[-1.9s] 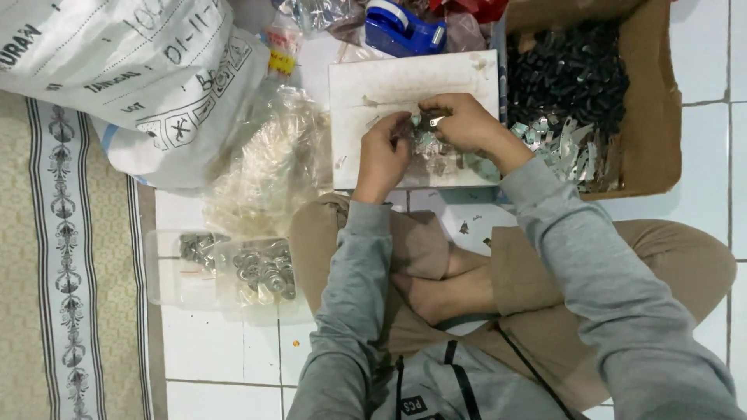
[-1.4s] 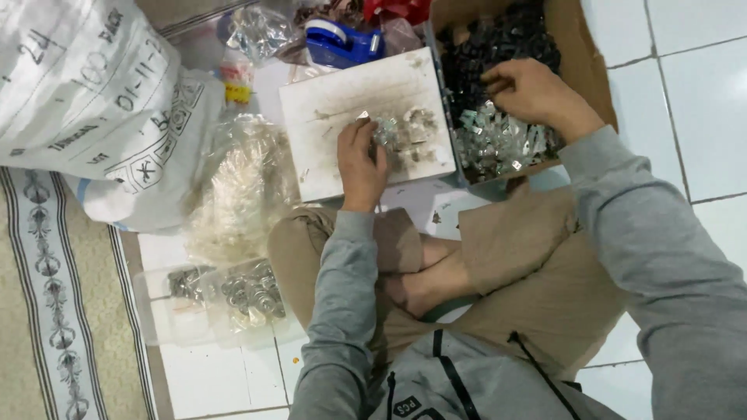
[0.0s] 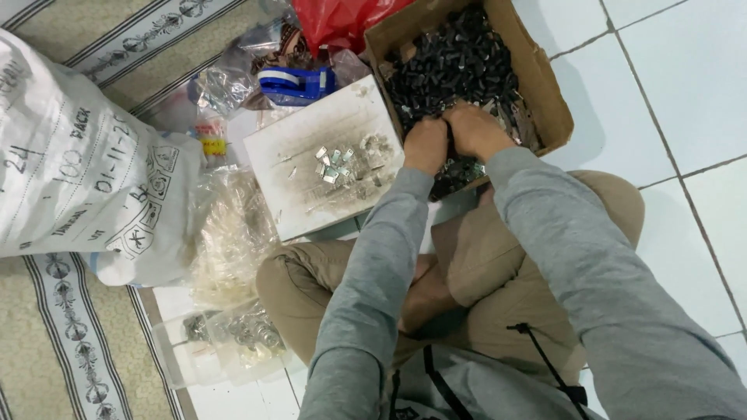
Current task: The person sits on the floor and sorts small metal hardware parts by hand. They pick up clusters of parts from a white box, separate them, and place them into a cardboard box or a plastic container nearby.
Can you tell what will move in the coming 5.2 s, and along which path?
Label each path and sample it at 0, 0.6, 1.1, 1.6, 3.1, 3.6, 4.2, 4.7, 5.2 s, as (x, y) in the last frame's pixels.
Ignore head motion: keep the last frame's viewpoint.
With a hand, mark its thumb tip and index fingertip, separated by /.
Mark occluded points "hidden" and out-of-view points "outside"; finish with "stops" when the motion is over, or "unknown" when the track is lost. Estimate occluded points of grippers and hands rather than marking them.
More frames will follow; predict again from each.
left hand: (435, 130)/(437, 138) (436, 140)/(440, 145) (456, 137)/(458, 131) (434, 138)/(432, 127) (333, 181)/(312, 155) (340, 167)/(318, 149) (445, 164)/(447, 166) (447, 156)/(450, 167) (431, 136)/(437, 151)
right hand: (464, 134)/(445, 124) (454, 141)/(461, 139) (466, 140)/(467, 129) (445, 137)/(444, 129) (331, 153)/(321, 148) (392, 113)/(388, 105) (471, 154)/(463, 148) (467, 159)/(465, 152) (463, 161)/(450, 151)

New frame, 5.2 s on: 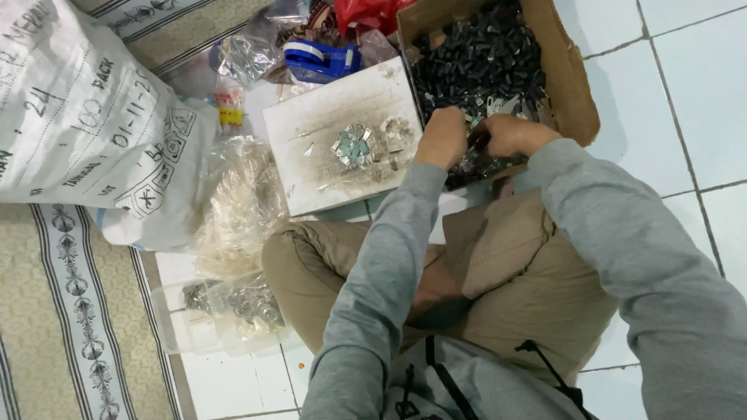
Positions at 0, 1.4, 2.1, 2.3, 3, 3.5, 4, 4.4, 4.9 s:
pile of small silver metal parts: (355, 146) (387, 134) (354, 143) (355, 144) (346, 145) (344, 150) stops
left hand: (455, 125)/(459, 142) (367, 137)/(369, 131) (338, 168)/(324, 141) (350, 169)/(326, 141) (356, 156)/(329, 131) (449, 186)/(448, 176) (448, 185)/(449, 180) (446, 186)/(448, 180) (351, 157)/(311, 136)
right hand: (486, 154)/(473, 143) (414, 119)/(414, 109) (383, 132)/(366, 111) (372, 152)/(359, 124) (368, 129)/(345, 119) (460, 153)/(462, 135) (462, 155)/(461, 148) (471, 140)/(474, 132) (421, 125)/(423, 118)

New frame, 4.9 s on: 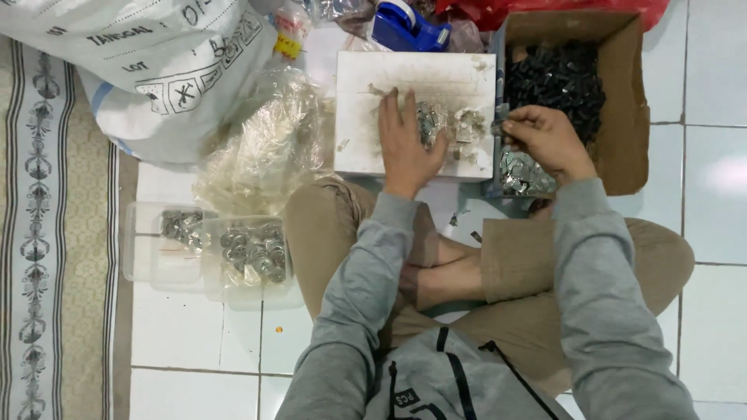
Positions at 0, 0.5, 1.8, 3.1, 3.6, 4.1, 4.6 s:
small clear plastic bag: hidden hidden hidden (302, 122) (419, 148) (432, 166) (421, 166)
left hand: (442, 129)/(414, 93) (443, 138)/(403, 93) (298, 150)/(241, 122) (302, 111)/(303, 114) (402, 140)/(406, 151) (435, 175)/(434, 165) (420, 170)/(423, 167)
right hand: (506, 124)/(507, 119) (430, 113)/(428, 106) (450, 138)/(450, 125) (451, 140)/(451, 126) (434, 155)/(432, 155) (431, 162)/(432, 167) (421, 164)/(426, 167)

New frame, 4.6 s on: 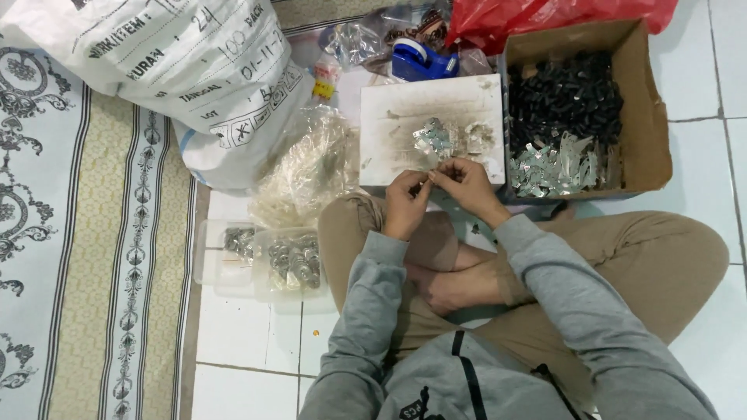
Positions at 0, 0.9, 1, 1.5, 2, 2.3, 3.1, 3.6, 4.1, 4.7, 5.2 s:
small clear plastic bag: (430, 175) (429, 179) (431, 180) (427, 183) (420, 177) (420, 168) (390, 136) (393, 135) (395, 134) (400, 136) (401, 138)
left hand: (428, 178)/(432, 175) (425, 186)/(421, 186) (425, 188)/(419, 191) (423, 195)/(423, 167) (434, 195)/(421, 163) (434, 180)/(422, 149) (408, 141)/(393, 122) (410, 141)/(394, 121) (409, 143)/(396, 121) stops
right hand: (430, 173)/(435, 176) (438, 178)/(439, 173) (435, 188)/(435, 172) (437, 186)/(434, 179) (435, 171)/(431, 154) (433, 159)/(431, 145) (421, 155)/(416, 128) (433, 144)/(427, 123) (426, 144)/(430, 126) (430, 140)/(433, 132) (431, 133)/(436, 128)

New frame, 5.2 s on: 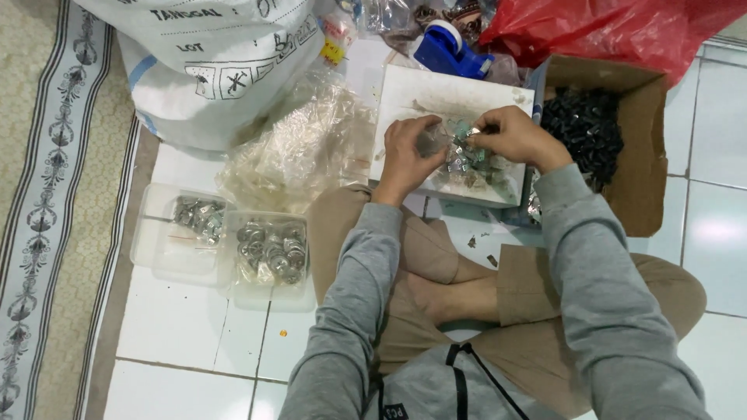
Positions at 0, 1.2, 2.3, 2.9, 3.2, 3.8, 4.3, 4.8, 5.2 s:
pile of small silver metal parts: (466, 148) (461, 157) (461, 157) (461, 157) (463, 148) (460, 148) (447, 151) (447, 151) (448, 142)
small clear plastic bag: (434, 139) (437, 137) (434, 132) (433, 129) (425, 126) (431, 129) (433, 128) (421, 121) (423, 125)
left hand: (446, 152)/(439, 121) (446, 156)/(439, 122) (448, 146)/(437, 117) (449, 136)/(433, 110) (444, 131)/(426, 107) (449, 138)/(434, 110) (450, 140)/(435, 110) (436, 128)/(420, 101) (440, 129)/(423, 104)
right hand: (470, 141)/(473, 136) (456, 133)/(458, 128) (445, 129)/(443, 119) (460, 131)/(470, 117) (454, 172)/(478, 141) (467, 146)/(466, 137) (453, 115)/(452, 106) (447, 117)/(451, 93) (445, 154)/(448, 123)

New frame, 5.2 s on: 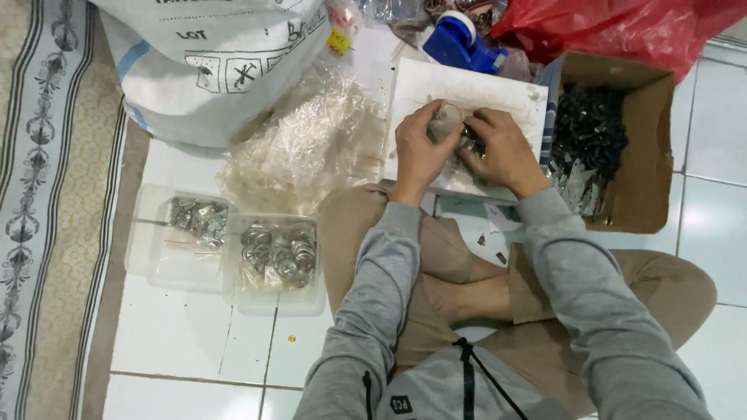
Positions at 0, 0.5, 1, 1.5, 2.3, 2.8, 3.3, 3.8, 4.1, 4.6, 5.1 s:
pile of small silver metal parts: (472, 141) (475, 140) (475, 140) (481, 150) (478, 156) (478, 156) (479, 150) (480, 146) stops
small clear plastic bag: (444, 123) (445, 124) (448, 126) (451, 126) (456, 131) (441, 124) (441, 124) (446, 125) (449, 126) (455, 130) (458, 129)
left hand: (462, 127)/(444, 101) (464, 130)/(447, 104) (463, 131)/(447, 106) (465, 135)/(451, 107) (469, 144)/(458, 112) (458, 131)/(444, 102) (457, 130)/(444, 103) (461, 130)/(449, 105) (466, 131)/(451, 106) (471, 136)/(461, 108) (472, 137)/(461, 106)
right hand: (462, 153)/(465, 121) (467, 158)/(483, 118) (471, 141)/(473, 122) (486, 131)/(492, 117) (470, 128)/(468, 113) (485, 118)/(484, 107) (452, 138)/(449, 123) (484, 175)/(500, 135) (483, 153)/(489, 129) (481, 152)/(488, 132) (488, 138)/(494, 124)

